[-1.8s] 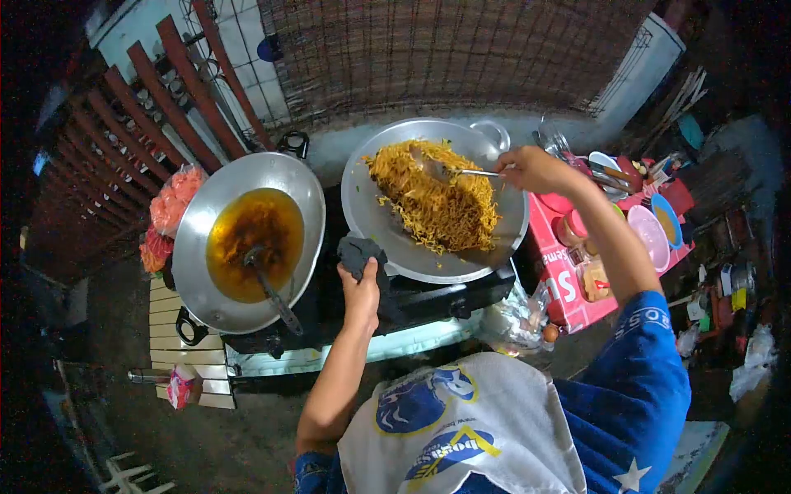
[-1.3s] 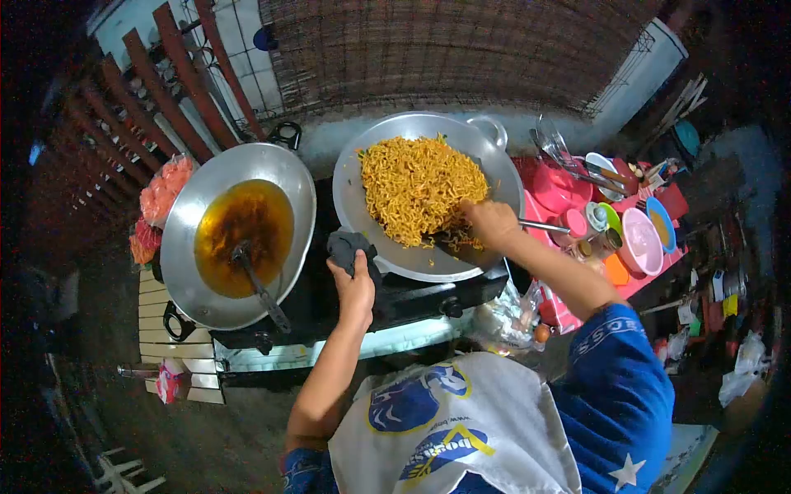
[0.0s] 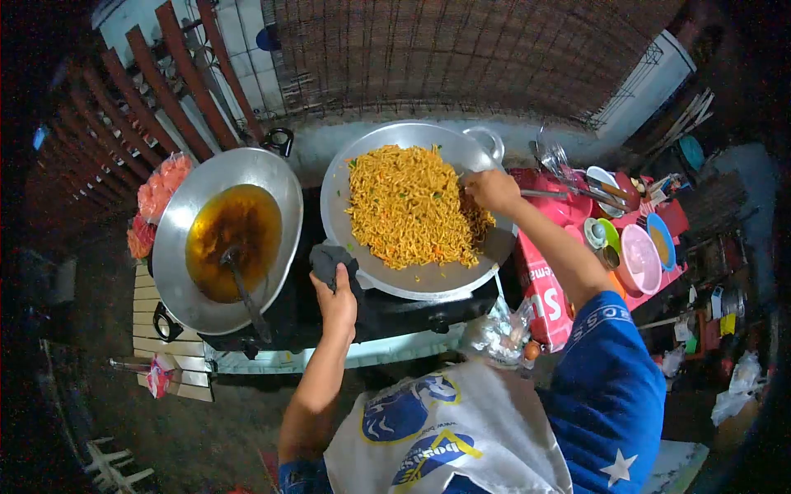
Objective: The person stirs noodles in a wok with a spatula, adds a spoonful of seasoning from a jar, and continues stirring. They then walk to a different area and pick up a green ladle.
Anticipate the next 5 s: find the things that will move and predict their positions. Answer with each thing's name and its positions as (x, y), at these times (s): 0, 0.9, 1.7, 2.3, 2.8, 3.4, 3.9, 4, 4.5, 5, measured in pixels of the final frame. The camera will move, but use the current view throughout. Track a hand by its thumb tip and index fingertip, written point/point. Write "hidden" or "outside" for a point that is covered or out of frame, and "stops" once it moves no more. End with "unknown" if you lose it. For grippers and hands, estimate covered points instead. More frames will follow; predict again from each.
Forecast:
long metal spatula: (509, 190) (489, 235) (476, 224) stops
dark grey cloth: (332, 266) (328, 296) (567, 345) (600, 345) (568, 412) (472, 462) (397, 467) (387, 469) (360, 456) (381, 400)
patterned glass seasoning jar: (606, 259) (606, 259) (598, 265) (642, 299) (543, 385) (460, 404) (386, 399) (375, 402) (351, 387) (356, 343)
gold jar lid: (611, 257) (611, 257) (608, 254) (664, 285) (615, 350) hidden hidden hidden hidden hidden
small red plastic spoon: hidden hidden hidden hidden (555, 393) (507, 454) (426, 445) (412, 431) (384, 385) (433, 306)
left hand: (340, 264)/(324, 260) (339, 289)/(322, 285) (554, 342)/(553, 327) (600, 320)/(599, 315) (551, 388)/(555, 361) (451, 466)/(459, 397) (374, 458)/(335, 409) (369, 458)/(318, 413) (345, 435)/(295, 398) (332, 394)/(340, 360)
right hand: (467, 191)/(467, 185) (481, 236)/(478, 226) (604, 260)/(615, 245) (658, 305)/(664, 275) (640, 345)/(595, 344) (542, 433)/(541, 432) (481, 432)/(459, 440) (462, 422)/(442, 426) (395, 388)/(381, 382) (476, 295)/(460, 285)

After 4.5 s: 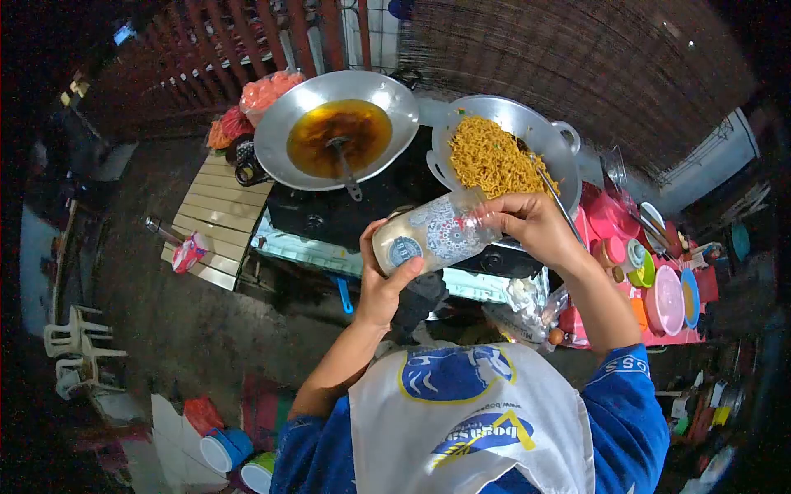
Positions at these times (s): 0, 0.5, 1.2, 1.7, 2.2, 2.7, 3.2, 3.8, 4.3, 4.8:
dark grey cloth: (418, 300) (439, 282) (452, 277) (466, 277) (466, 271) (476, 261) (451, 267) (459, 267) (484, 271) (504, 313)
patterned glass seasoning jar: (435, 233) (440, 227) (445, 224) (464, 218) (467, 208) (488, 202) (451, 208) (459, 209) (497, 212) (530, 259)
small red plastic spoon: (477, 217) (521, 187) (550, 116) (567, 114) (570, 133) (515, 187) (557, 116) (552, 132) (510, 207) (541, 266)
left hand: (421, 261)/(386, 221) (405, 250)/(415, 236) (410, 249)/(423, 238) (429, 240)/(438, 231) (437, 226)/(442, 219) (470, 219)/(447, 200) (420, 228)/(430, 224) (428, 228)/(435, 222) (459, 221)/(473, 219) (485, 254)/(510, 259)
right hand: (486, 219)/(475, 215) (553, 187)/(542, 182) (570, 121)/(565, 115) (586, 119)/(584, 114) (588, 142)/(584, 139) (524, 185)/(517, 184) (577, 122)/(570, 119) (573, 136)/(571, 129) (548, 193)/(542, 178) (551, 245)/(534, 232)

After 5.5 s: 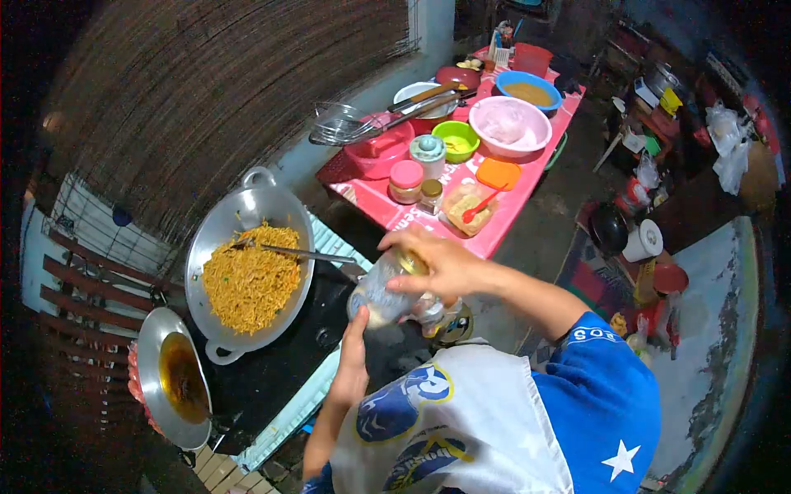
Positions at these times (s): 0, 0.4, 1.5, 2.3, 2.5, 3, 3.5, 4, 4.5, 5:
long metal spatula: (294, 252) (294, 252) (273, 252) (274, 219) (249, 208) (283, 179) (241, 195) (286, 199) (240, 185) (246, 210)
dark grey cloth: (395, 346) (426, 285) (277, 440) (253, 421) (242, 401) (220, 365) (217, 366) (210, 364) stops
patterned glass seasoning jar: (387, 288) (446, 162) hidden hidden hidden hidden (392, 194) stops
gold jar lid: (412, 261) (471, 140) hidden hidden hidden hidden hidden hidden (361, 199) (361, 199)
left hand: (362, 306)/(383, 299) (418, 241)/(434, 247) (254, 442)/(260, 425) (235, 422)/(236, 410) (225, 405)/(232, 387) (213, 360)/(218, 357) (212, 359)/(215, 354) stops
right hand: (396, 289)/(388, 248) (455, 148)/(459, 119) (284, 276)/(280, 268) (278, 229)/(269, 220) (251, 210)/(249, 205) (266, 199)/(266, 196) (229, 205)/(229, 198) (259, 237)/(258, 233) (222, 205)/(221, 202) (232, 242)/(231, 238)

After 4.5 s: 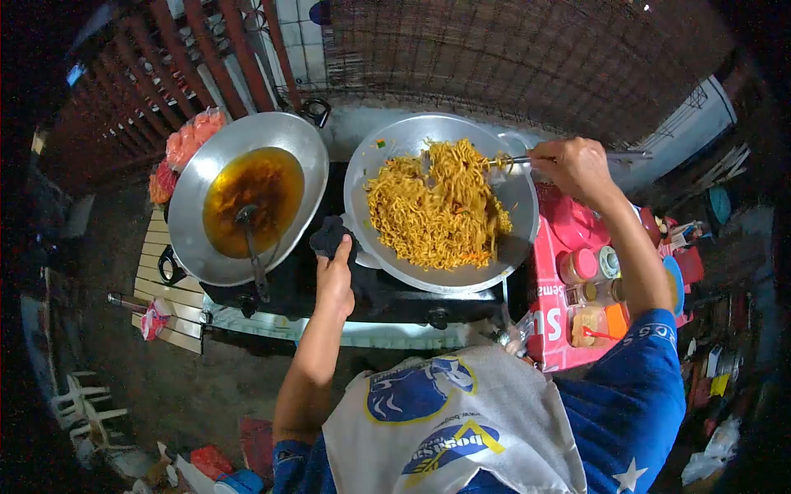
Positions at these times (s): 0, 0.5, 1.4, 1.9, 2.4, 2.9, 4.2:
long metal spatula: (544, 158) (487, 156) (519, 188) (532, 159) (551, 136) (532, 198) (517, 161)
right hand: (541, 164)/(538, 158) (462, 168)/(460, 163) (484, 195)/(484, 192) (530, 160)/(529, 155) (545, 143)/(541, 142) (493, 203)/(491, 199) (485, 173)/(485, 169)

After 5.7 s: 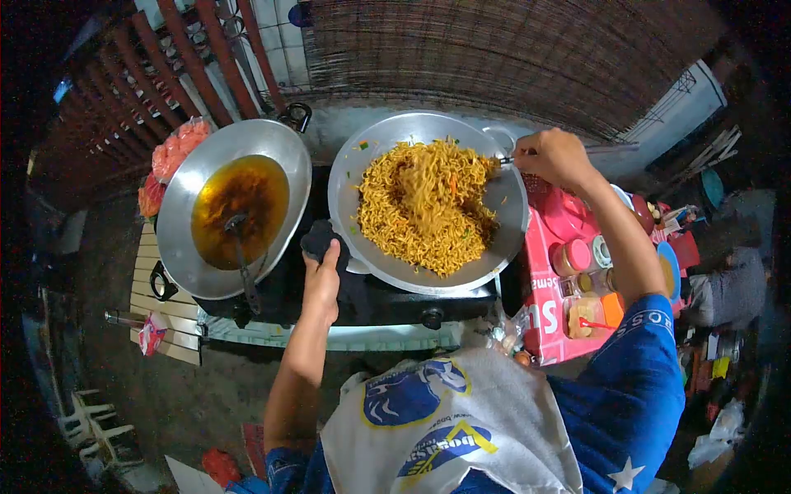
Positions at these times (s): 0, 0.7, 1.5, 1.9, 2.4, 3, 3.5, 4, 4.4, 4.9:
long metal spatula: (519, 158) (543, 190) (550, 163) (562, 160) (505, 231) (525, 185) (464, 237) (519, 197) (434, 230) (474, 212)
dark grey cloth: (325, 246) (324, 244) (326, 246) (327, 248) (327, 245) (326, 248) (327, 247) (327, 245) (328, 243) (331, 264)
left hand: (336, 243)/(318, 233) (340, 245)/(319, 234) (340, 248)/(323, 236) (340, 247)/(322, 239) (342, 249)/(315, 245) (340, 248)/(326, 240) (338, 246)/(323, 236) (339, 246)/(321, 241) (340, 247)/(327, 238) (343, 265)/(328, 257)
right hand: (519, 166)/(520, 160) (512, 207)/(515, 201) (518, 167)/(516, 160) (542, 172)/(540, 162) (468, 227)/(469, 220) (533, 192)/(532, 191) (453, 239)/(449, 230) (532, 207)/(528, 197) (427, 229)/(419, 212) (480, 227)/(482, 221)

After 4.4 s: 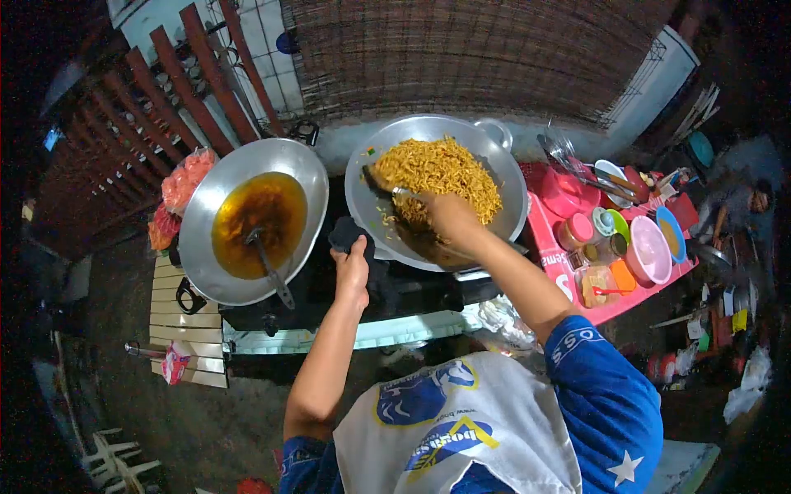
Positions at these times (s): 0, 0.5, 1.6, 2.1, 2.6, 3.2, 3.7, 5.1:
long metal spatula: (445, 216) (478, 195) (587, 326) hidden hidden hidden hidden hidden
dark grey cloth: (351, 238) (357, 256) (583, 420) outside outside outside outside outside
left hand: (364, 239)/(348, 235) (368, 254)/(352, 252) (583, 427)/(579, 409) (583, 492)/(588, 478) outside outside outside outside
right hand: (438, 215)/(429, 201) (486, 205)/(487, 200) (576, 437)/(577, 435) outside outside outside (294, 441)/(294, 438) outside

